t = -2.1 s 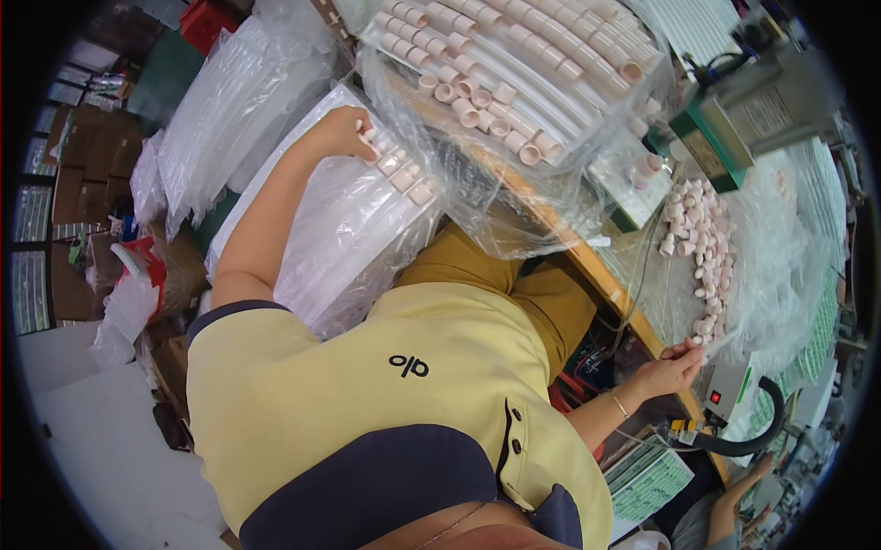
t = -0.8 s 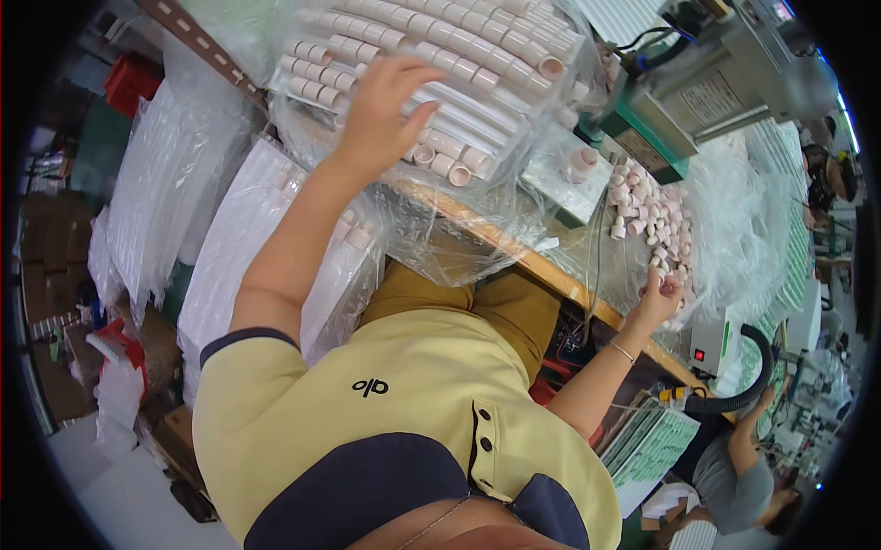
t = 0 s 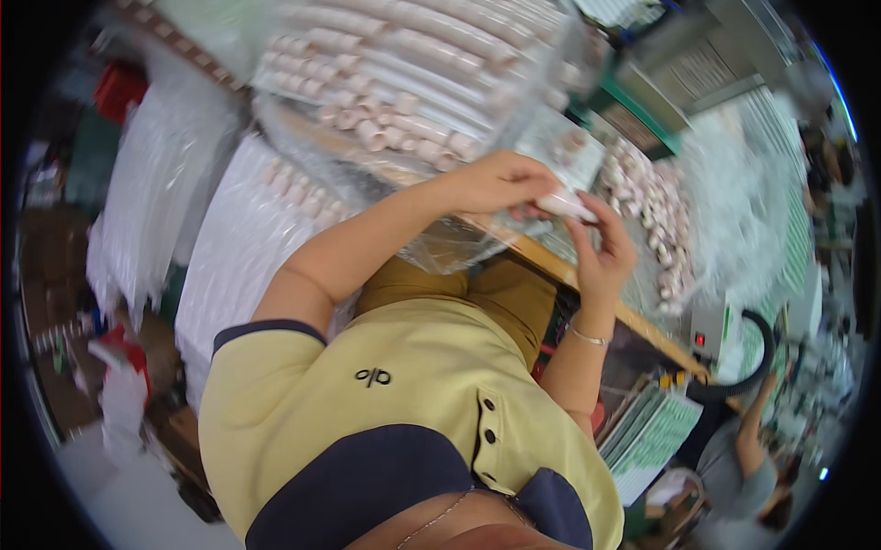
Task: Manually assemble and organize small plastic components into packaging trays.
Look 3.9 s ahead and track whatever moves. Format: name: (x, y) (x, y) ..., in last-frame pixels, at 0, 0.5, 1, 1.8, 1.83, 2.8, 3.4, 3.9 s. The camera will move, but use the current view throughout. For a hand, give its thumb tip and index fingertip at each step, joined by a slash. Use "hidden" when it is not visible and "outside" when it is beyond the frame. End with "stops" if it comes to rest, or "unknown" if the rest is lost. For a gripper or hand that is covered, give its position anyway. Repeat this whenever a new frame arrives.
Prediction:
pink dropper cap with white bulb: (570, 140) (570, 140) (570, 140) (366, 192) (383, 176) (466, 146) (515, 210) (516, 232)
pink plastic collar: (553, 201) (552, 210) (595, 201) (572, 144) stops
white dropper bulb insert: (582, 213) (568, 220) (616, 212) (580, 136) stops
pink plastic collar: (465, 146) (465, 146) (465, 146) (465, 146) (465, 146) (492, 149) (560, 203) (552, 220)
white dropper bulb insert: hidden hidden hidden hidden hidden (630, 249) (591, 224) (571, 241)
left hand: (551, 193)/(557, 197) (547, 222)/(557, 202) (578, 178)/(591, 154) (378, 155)/(397, 145) (400, 163)/(415, 149) (491, 159)/(495, 140) (556, 189)/(550, 203) (556, 203)/(552, 227)
right hand: (575, 220)/(589, 200) (568, 217)/(564, 215) (603, 206)/(599, 203) (586, 186)/(594, 184) (583, 194)/(588, 193) (618, 238)/(627, 238) (570, 225)/(582, 206) (579, 248)/(587, 232)

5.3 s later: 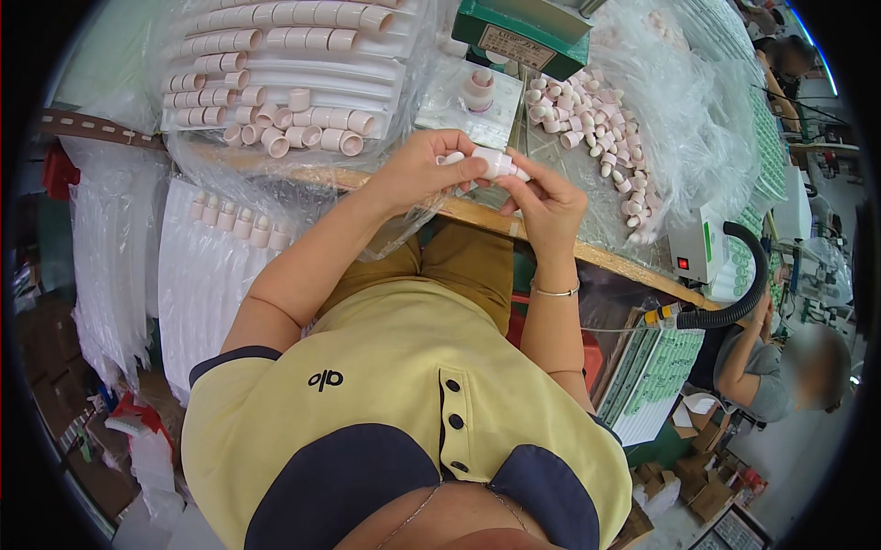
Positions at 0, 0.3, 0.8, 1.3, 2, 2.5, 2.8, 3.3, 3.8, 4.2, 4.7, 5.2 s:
pink dropper cap with white bulb: (452, 159) (456, 154) (454, 77) (380, 135) (433, 186) (601, 304) (593, 303) (576, 300) (174, 195) (175, 196) (189, 203) hidden
pink plastic collar: (478, 88) (478, 88) (477, 78) (410, 128) (463, 186) (515, 228) (542, 252) (577, 285) hidden hidden hidden hidden
white dropper bulb insert: (482, 77) (482, 77) (476, 67) (396, 114) (459, 168) hidden hidden hidden hidden hidden hidden hidden
pink plastic collar: (487, 162) (492, 155) (503, 112) (512, 113) (477, 86) (477, 86) (477, 86) (477, 86) hidden hidden hidden hidden
white dropper bulb insert: (515, 170) (518, 164) (515, 103) (515, 104) (483, 72) (483, 72) (483, 72) (483, 72) hidden hidden hidden hidden
left hand: (485, 160)/(479, 169) (492, 157)/(484, 163) (483, 92)/(461, 46) (386, 107)/(414, 93) (447, 142)/(487, 162) (593, 332)/(598, 324) (617, 338)/(618, 323) (570, 315)/(578, 286) (187, 199)/(176, 192) (187, 198)/(175, 188) (185, 216)/(182, 201) (193, 205)/(184, 176)
right hand: (496, 179)/(506, 160) (499, 173)/(508, 157) (521, 100)/(523, 91) (490, 116)/(510, 98) (529, 136)/(544, 121) (611, 309)/(607, 297) (635, 320)/(628, 305) (612, 285)/(603, 280) (253, 235)/(253, 227) (202, 215)/(200, 194) stops

